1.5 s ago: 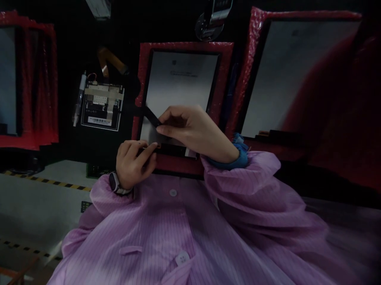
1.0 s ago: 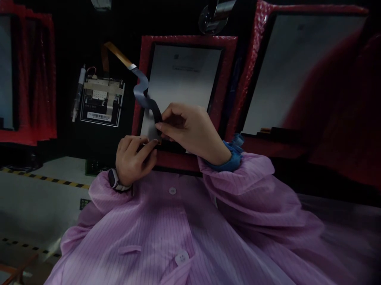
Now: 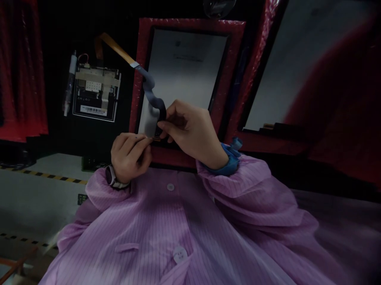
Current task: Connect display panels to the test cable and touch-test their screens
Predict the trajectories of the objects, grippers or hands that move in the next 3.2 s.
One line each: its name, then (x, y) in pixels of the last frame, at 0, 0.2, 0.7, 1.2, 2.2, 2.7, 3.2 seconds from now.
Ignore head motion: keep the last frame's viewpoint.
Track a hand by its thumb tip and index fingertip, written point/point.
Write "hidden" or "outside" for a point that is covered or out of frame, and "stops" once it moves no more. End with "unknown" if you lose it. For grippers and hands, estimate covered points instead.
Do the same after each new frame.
black-framed display panel: (183, 84) (183, 84) (183, 84) (183, 84) (183, 84) (183, 84) (165, 96)
orange and black ribbon test cable: (143, 73) (142, 74) (143, 73) (142, 74) (140, 73) (140, 80) (131, 74)
left hand: (146, 146)/(154, 142) (145, 146)/(154, 143) (146, 145)/(153, 142) (146, 145)/(153, 142) (155, 148)/(160, 136) (153, 148)/(156, 139) (136, 139)/(135, 129)
right hand: (158, 124)/(167, 125) (158, 125)/(166, 126) (157, 125)/(166, 126) (155, 126)/(163, 127) (154, 124)/(161, 122) (186, 160)/(198, 137) (185, 159)/(200, 132)

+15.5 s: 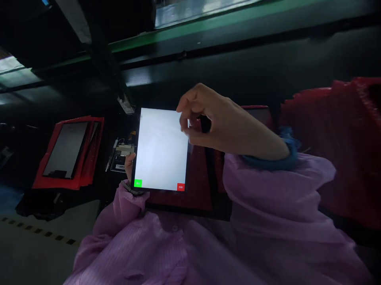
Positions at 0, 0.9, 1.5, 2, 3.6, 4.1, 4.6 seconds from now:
clear protective film: (167, 154) (217, 157) (186, 158) hidden hidden hidden hidden
right hand: (189, 133)/(182, 118) (214, 112)/(213, 119) (197, 117)/(194, 117) (149, 156)/(145, 120) unknown

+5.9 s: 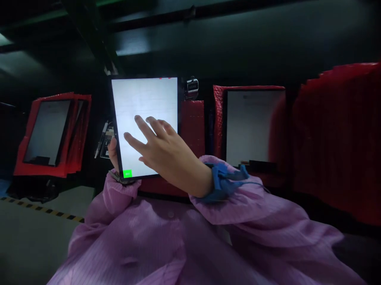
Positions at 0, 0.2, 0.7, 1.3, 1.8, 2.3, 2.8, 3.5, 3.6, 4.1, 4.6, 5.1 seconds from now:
black-framed display panel: (146, 127) (148, 127) (148, 127) (154, 129) (152, 127) (152, 135) (169, 139) (165, 144) (165, 144) (173, 157) (184, 153) (170, 153)
left hand: (115, 138)/(128, 126) (115, 137)/(130, 124) (115, 135)/(135, 122) (123, 136)/(139, 123) (118, 134)/(134, 125) (134, 132)/(148, 135) (130, 141)/(135, 131) (129, 157)/(128, 147) (130, 157)/(129, 147) (142, 175)/(145, 164) (142, 175)/(144, 159) (144, 175)/(145, 160)
right hand: (147, 148)/(129, 130) (157, 142)/(140, 120) (165, 129)/(150, 106) (157, 132)/(148, 103) (178, 109)/(163, 81) (200, 92)/(171, 68) (181, 121)/(151, 98) (180, 124)/(152, 101) (181, 123)/(153, 102) (183, 116)/(176, 124) (203, 126)/(202, 118) (183, 132)/(185, 116)

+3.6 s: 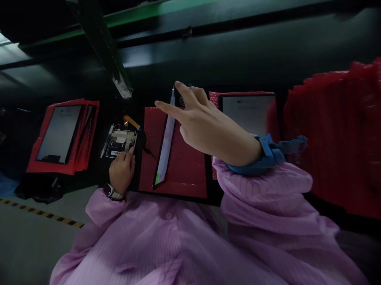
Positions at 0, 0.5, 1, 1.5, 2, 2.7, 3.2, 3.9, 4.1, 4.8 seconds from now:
black-framed display panel: (166, 141) (174, 154) (183, 151) (171, 153) (166, 153) stops
orange and black ribbon test cable: (142, 132) (142, 132) (142, 132) (142, 132) (141, 142) (143, 144) (142, 142) (138, 138) stops
left hand: (133, 156)/(133, 148) (145, 173)/(148, 163) (145, 173)/(147, 158) (147, 173)/(148, 159) (142, 166)/(145, 159) (141, 136)/(140, 138) stops
right hand: (180, 122)/(155, 104) (181, 115)/(175, 124) (199, 124)/(199, 118) (182, 133)/(185, 119) (146, 141)/(145, 140) (145, 147)/(148, 148) (147, 146)/(149, 149) (142, 138)/(142, 140) stops

